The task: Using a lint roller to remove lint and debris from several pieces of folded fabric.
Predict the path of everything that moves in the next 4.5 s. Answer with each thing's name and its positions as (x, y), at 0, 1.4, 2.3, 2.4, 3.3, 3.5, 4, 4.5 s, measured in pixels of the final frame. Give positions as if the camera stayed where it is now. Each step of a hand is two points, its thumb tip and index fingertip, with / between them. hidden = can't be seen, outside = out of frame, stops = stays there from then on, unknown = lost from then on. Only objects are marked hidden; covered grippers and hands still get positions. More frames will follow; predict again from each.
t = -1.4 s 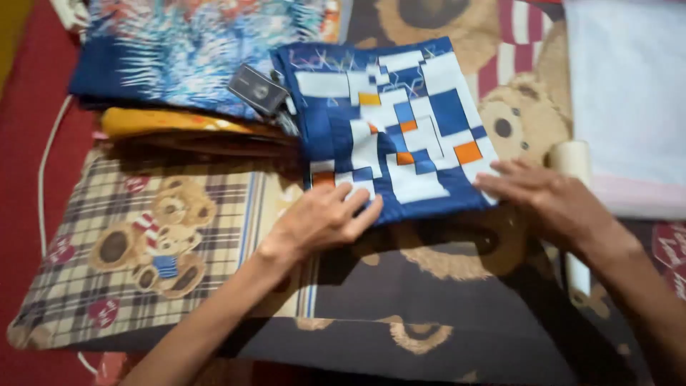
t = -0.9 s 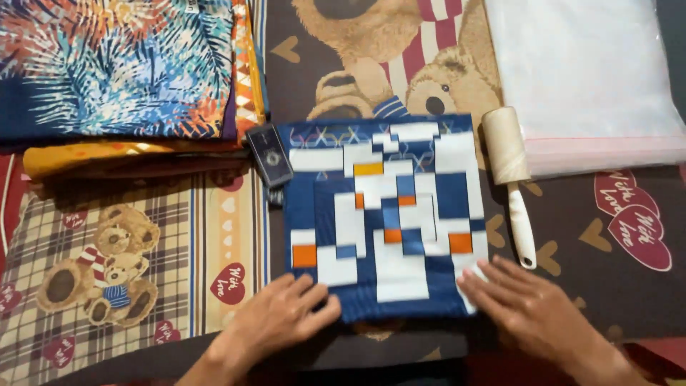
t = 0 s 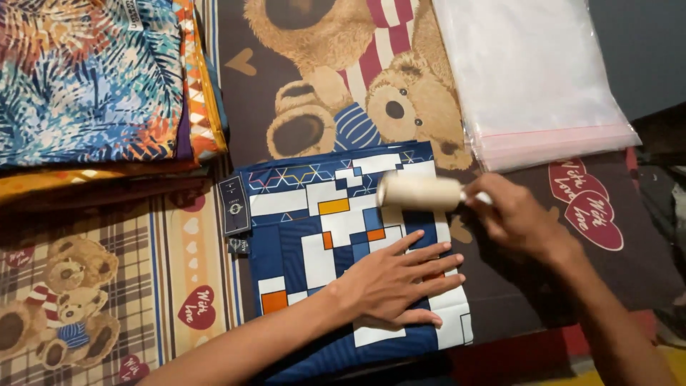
lint roller with white handle: (431, 194) (418, 190) (417, 174) (419, 148) (365, 165) (367, 173) (367, 198) (365, 173)
left hand: (441, 325)/(466, 276) (439, 324)/(465, 276) (439, 325)/(466, 276) (439, 322)/(467, 276) (412, 307)/(440, 265) stops
right hand: (472, 204)/(469, 198) (464, 196)/(460, 195) (464, 192)/(458, 190) (465, 175)/(456, 167) (406, 169)/(405, 173) (417, 172)/(410, 175) (415, 189)/(410, 195) (414, 178)/(404, 175)

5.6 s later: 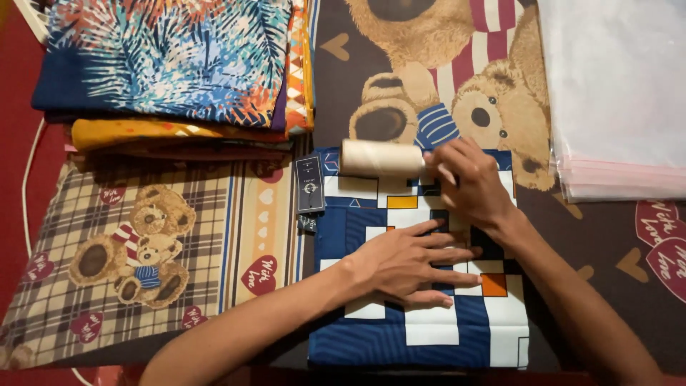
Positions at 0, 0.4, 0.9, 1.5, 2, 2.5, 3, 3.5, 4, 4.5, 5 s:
lint roller with white handle: (391, 160) (388, 162) (385, 188) (384, 166) (371, 187) (346, 195) (346, 202) (348, 172) (403, 226) (378, 200) (373, 204)
left hand: (454, 304)/(481, 281) (456, 307)/(483, 281) (452, 305)/(475, 279) (458, 309)/(486, 282) (457, 308)/(476, 279) (439, 304)/(451, 273) (440, 303)/(456, 272) (441, 304)/(462, 273) (378, 161)/(391, 159) (380, 156)/(387, 148) (380, 154)/(385, 149)
right hand: (442, 167)/(437, 173) (436, 172)/(434, 174) (437, 189)/(433, 192) (440, 174)/(431, 181) (422, 184)/(422, 194) (400, 199)/(392, 192) (411, 204)/(392, 196) (399, 176)/(392, 181) (445, 238)/(437, 240) (434, 201)/(425, 212) (427, 206)/(417, 215)

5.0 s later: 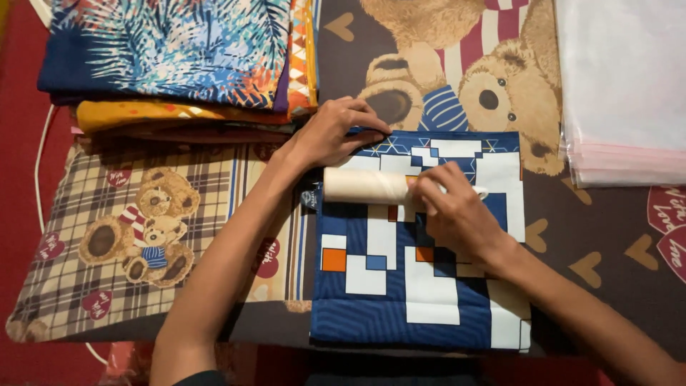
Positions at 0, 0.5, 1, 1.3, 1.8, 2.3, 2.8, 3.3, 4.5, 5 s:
lint roller with white handle: (375, 188) (372, 200) (370, 232) (402, 200) (409, 217) (413, 209) (417, 192) (418, 201) (455, 226) (457, 237)
left hand: (383, 137)/(388, 132) (381, 136)/(388, 132) (380, 135)/(389, 133) (405, 137)/(407, 133) (437, 150)/(448, 148) (440, 147)/(450, 146) (440, 148)/(451, 148) (436, 147)/(450, 146) (479, 165)/(489, 160) (477, 170)/(489, 160)
right hand: (429, 190)/(419, 199) (431, 206)/(417, 211) (427, 236)/(414, 238) (459, 205)/(450, 212) (460, 218)/(452, 224) (469, 212)/(456, 217) (470, 198)/(461, 204) (475, 207)/(465, 217) (508, 229)/(503, 240) (513, 250)/(500, 243)

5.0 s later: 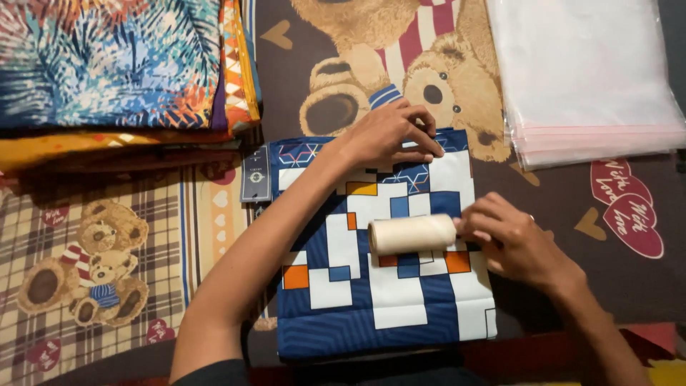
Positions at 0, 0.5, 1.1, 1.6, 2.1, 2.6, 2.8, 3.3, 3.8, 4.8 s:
folded blue and white geometric fabric: (379, 240) (379, 240) (379, 240) (379, 240) (379, 240) (379, 240) (379, 240) (381, 237) (382, 220) (379, 220)
lint roller with white handle: (421, 232) (423, 243) (461, 237) (462, 239) (462, 230) (463, 201) (456, 237) (468, 219) (479, 197) (493, 163)
left hand: (431, 164)/(442, 153) (432, 164)/(443, 154) (442, 161)/(461, 157) (443, 161)/(462, 156) (445, 160)/(461, 157) (445, 159)/(461, 157) (442, 156)/(464, 148) (446, 160)/(413, 146) (435, 139)/(427, 98) (292, 283)/(279, 267)
right hand: (474, 238)/(461, 232) (474, 248)/(465, 242) (511, 240)/(504, 240) (510, 243)/(501, 237) (511, 234)/(503, 229) (508, 217)/(501, 209) (509, 242)/(497, 239) (520, 226)/(511, 220) (516, 213)/(516, 199) (480, 259)/(484, 244)

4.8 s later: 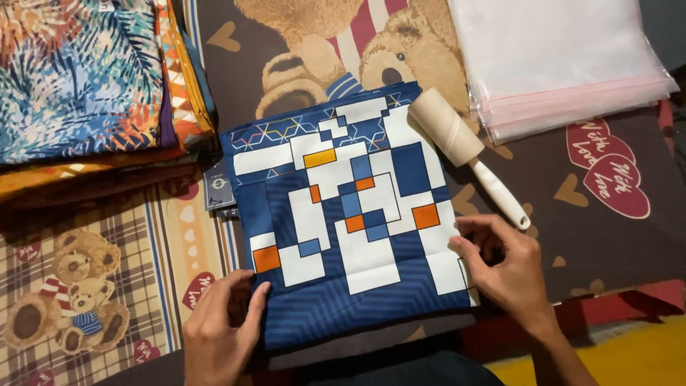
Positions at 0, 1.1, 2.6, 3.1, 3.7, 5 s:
folded blue and white geometric fabric: (345, 214) (360, 261) (340, 220) stops
lint roller with white handle: (457, 142) (457, 142) (467, 127) (429, 192) (437, 244) (421, 216)
left hand: (266, 288)/(251, 274) (288, 201)/(275, 152) (315, 133)/(330, 112) (403, 144)/(425, 112) (409, 155)/(427, 111) (407, 155)/(425, 111)
right hand: (454, 241)/(456, 225) (410, 160)/(392, 138) (477, 187)/(502, 157) (485, 201)/(468, 185) (502, 244)/(475, 234) (478, 211)/(464, 215)

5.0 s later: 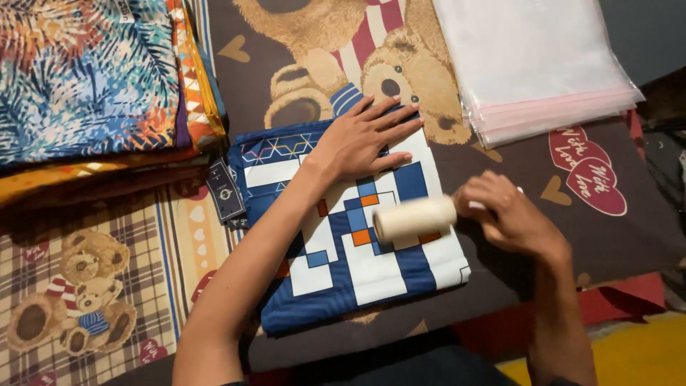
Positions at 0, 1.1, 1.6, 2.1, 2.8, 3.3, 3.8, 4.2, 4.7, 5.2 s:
lint roller with white handle: (423, 217) (439, 250) (438, 268) (443, 286) (404, 232) (406, 268) (403, 284) (389, 249) (382, 217) (379, 207)
left hand: (410, 158)/(426, 118) (410, 159)/(425, 118) (409, 161)/(424, 118) (408, 160)/(424, 119) (414, 158)/(425, 120) (411, 158)/(426, 118) (410, 159)/(425, 118) (407, 150)/(424, 116) (404, 142)/(423, 119) (406, 143)/(423, 118)
right hand: (477, 211)/(463, 215) (494, 241)/(481, 243) (497, 257)/(478, 261) (494, 272)/(477, 272) (456, 228)/(453, 238) (462, 268)/(447, 258) (455, 276)/(441, 269) (443, 237)/(427, 231) (436, 213)/(425, 214) (429, 208)/(425, 210)

